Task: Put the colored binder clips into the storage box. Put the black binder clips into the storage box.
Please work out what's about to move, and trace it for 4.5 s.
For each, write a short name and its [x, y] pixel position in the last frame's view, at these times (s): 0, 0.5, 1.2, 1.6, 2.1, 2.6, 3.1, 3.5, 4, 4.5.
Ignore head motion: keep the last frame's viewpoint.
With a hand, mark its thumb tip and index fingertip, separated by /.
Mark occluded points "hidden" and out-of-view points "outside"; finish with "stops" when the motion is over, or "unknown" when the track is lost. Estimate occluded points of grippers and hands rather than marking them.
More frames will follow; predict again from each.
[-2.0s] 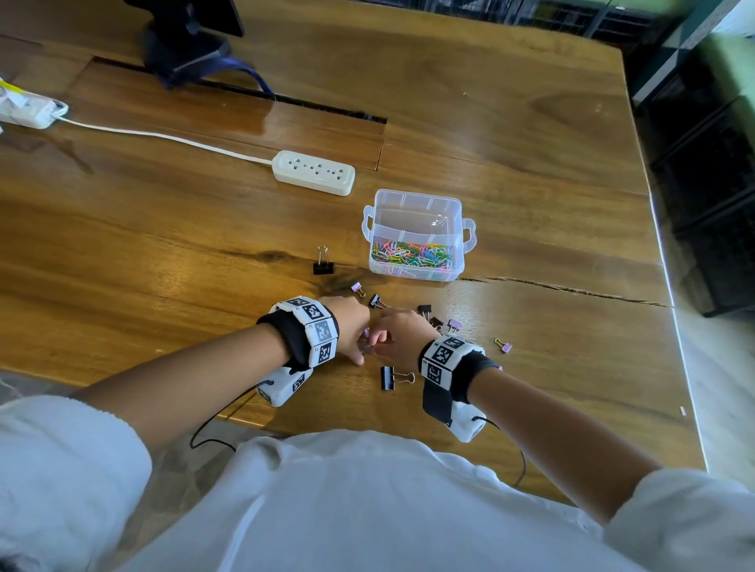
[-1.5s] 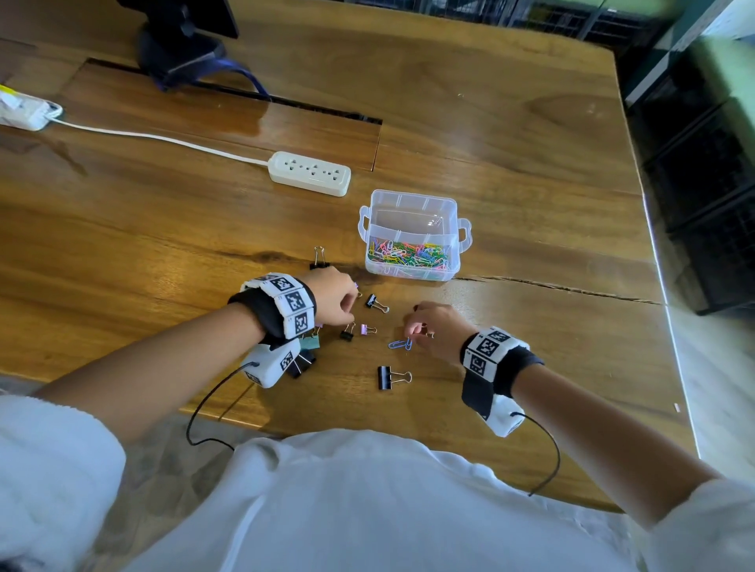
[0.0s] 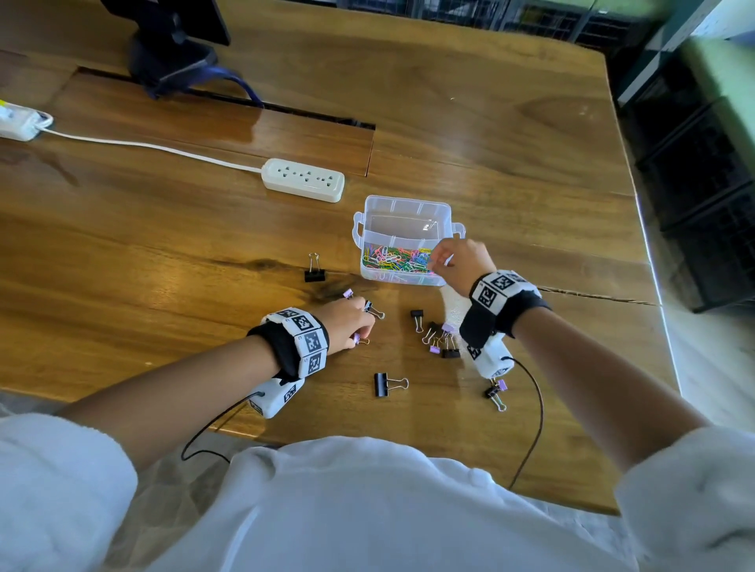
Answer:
clear plastic storage box: [407, 241] [407, 241] [407, 241] [407, 241] [407, 241] [407, 241] [407, 241] [407, 255] [410, 288] [422, 289]
teal binder clip: [305, 351] [305, 351] [305, 351] [307, 351] [320, 348] [326, 330] [323, 310] [336, 289] [399, 246] [428, 266]
purple binder clip: hidden hidden [313, 331] [313, 330] [320, 330] [327, 329] [334, 329] stops
bunch of black and purple binder clips: [495, 389] [495, 389] [496, 387] [480, 369] [455, 341] [457, 285] [429, 210] [436, 245] stops
left hand: [358, 336]/[364, 331] [353, 323]/[357, 313] [324, 341]/[299, 308] [321, 379]/[313, 323] [330, 373]/[329, 337] [336, 353]/[334, 328] [327, 325]/[329, 309] [342, 303]/[340, 287] [402, 259]/[402, 242] [423, 251]/[431, 254]
right hand: [433, 261]/[432, 264] [460, 260]/[442, 260] [490, 404]/[486, 345] [471, 385]/[469, 367] [452, 347]/[450, 340] [444, 299]/[445, 291] [428, 217]/[435, 215] [430, 250]/[420, 255] [434, 282]/[423, 285] [463, 296]/[456, 285]

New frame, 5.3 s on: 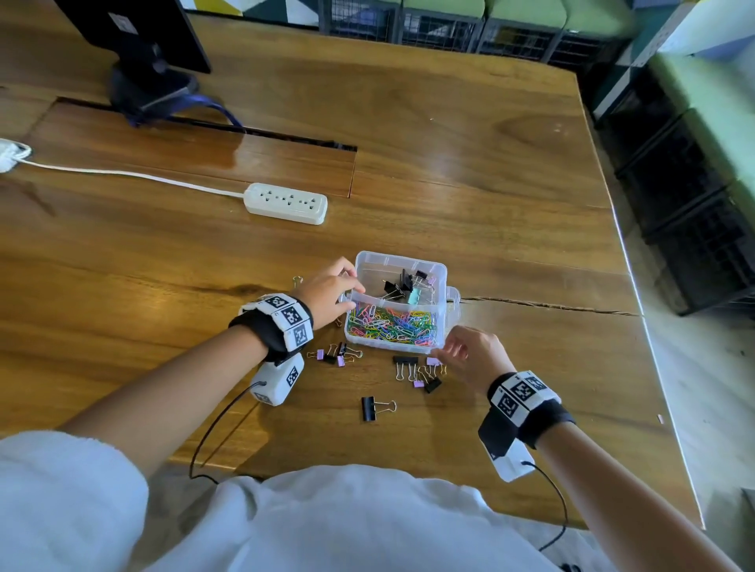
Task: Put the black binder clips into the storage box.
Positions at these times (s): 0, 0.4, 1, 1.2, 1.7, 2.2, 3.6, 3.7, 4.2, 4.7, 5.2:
purple binder clip: [341, 361] [341, 361] [341, 361] [341, 361] [353, 371] stops
purple binder clip: [320, 354] [320, 354] [320, 354] [320, 354] [326, 356] hidden [358, 279] stops
bunch of black binder clips: [428, 375] [428, 375] [418, 382] [425, 383] [434, 376] [428, 281] [388, 268] [382, 276] [392, 275] [401, 275] [409, 274]
left hand: [354, 301]/[362, 290] [328, 294]/[338, 263] [348, 369]/[341, 321] [335, 370]/[338, 343] [323, 359]/[335, 359] [323, 328]/[327, 330] [350, 280]/[346, 258] [351, 281]/[347, 258] [352, 280]/[346, 260] [351, 279]/[346, 261] [334, 266]/[328, 258]
right hand: [435, 351]/[449, 354] [447, 363]/[451, 345] [409, 400]/[406, 365] [415, 396]/[415, 379] [429, 386]/[423, 377] [419, 288]/[422, 279] [385, 271]/[386, 275] [374, 277]/[366, 279] [373, 284]/[373, 279] [384, 282]/[379, 280] [404, 304]/[399, 308]

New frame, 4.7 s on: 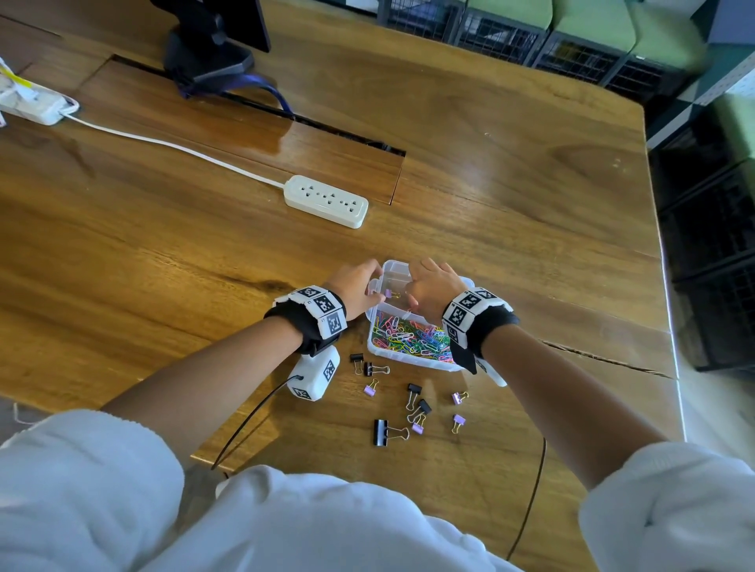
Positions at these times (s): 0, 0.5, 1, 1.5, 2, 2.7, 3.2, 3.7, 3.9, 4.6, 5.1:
large black binder clip: [383, 432] [383, 432] [383, 432] [384, 432] [384, 424] [366, 411] [357, 399] [354, 378] [353, 367] [413, 289] hidden
small black binder clip: [372, 369] [372, 369] [372, 369] [380, 383] [396, 401] [395, 408] stops
left hand: [383, 294]/[380, 273] [369, 279]/[362, 267] [348, 331]/[350, 295] [388, 430]/[381, 360] [397, 446]/[392, 379] [364, 425]/[372, 394] [351, 408]/[362, 390] [360, 394]/[361, 384] [361, 388]/[362, 378] [419, 302]/[420, 295] [402, 288]/[419, 287]
right hand: [416, 302]/[410, 298] [435, 330]/[429, 334] [464, 379]/[457, 368] [439, 447]/[448, 385] [398, 441]/[398, 387] [423, 432]/[420, 416] [439, 385]/[434, 374] [446, 298]/[428, 285] [464, 305]/[441, 291] [450, 429]/[445, 386] [440, 435]/[433, 387]

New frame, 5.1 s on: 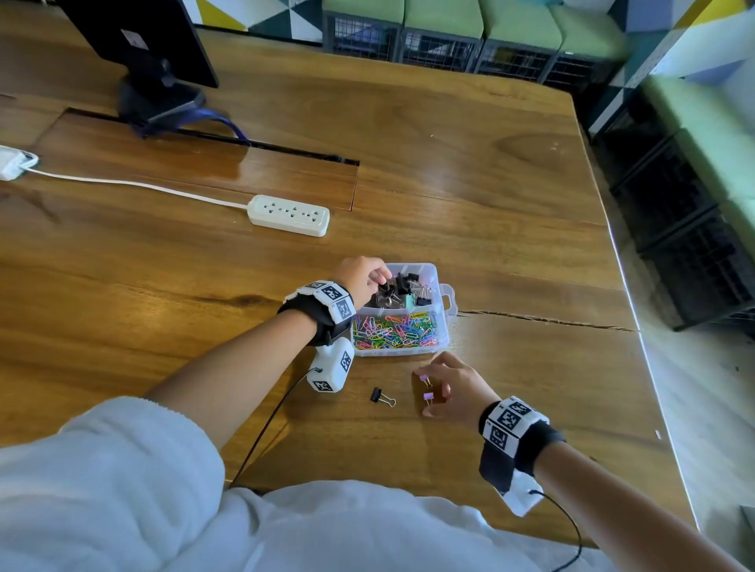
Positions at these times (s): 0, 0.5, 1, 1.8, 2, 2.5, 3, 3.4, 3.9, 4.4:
small black binder clip: [379, 396] [379, 396] [379, 396] [380, 396] [388, 404] [382, 391] [377, 273] hidden hidden hidden
purple binder clip: [428, 397] [431, 391] [428, 396] [429, 396] [426, 395] [421, 401] [425, 400] [426, 382] [427, 360] hidden
purple binder clip: [425, 379] [426, 385] [423, 390] [416, 392] [414, 396] [417, 397] hidden hidden hidden hidden
left hand: [369, 282]/[385, 279] [375, 348]/[371, 339] [364, 337]/[352, 331] [371, 385]/[393, 379] [372, 396]/[398, 394] [373, 388]/[383, 387] [372, 271]/[382, 266] [357, 291]/[382, 289] [361, 298]/[374, 280] [341, 313]/[357, 288]
right hand: [424, 414]/[413, 372] [430, 396]/[418, 389] [431, 399]/[420, 391] [421, 406]/[410, 382] [415, 402]/[409, 389] [417, 411]/[413, 396] [424, 410]/[417, 402] [428, 406]/[416, 407] [421, 366]/[414, 366] [428, 279]/[413, 280]

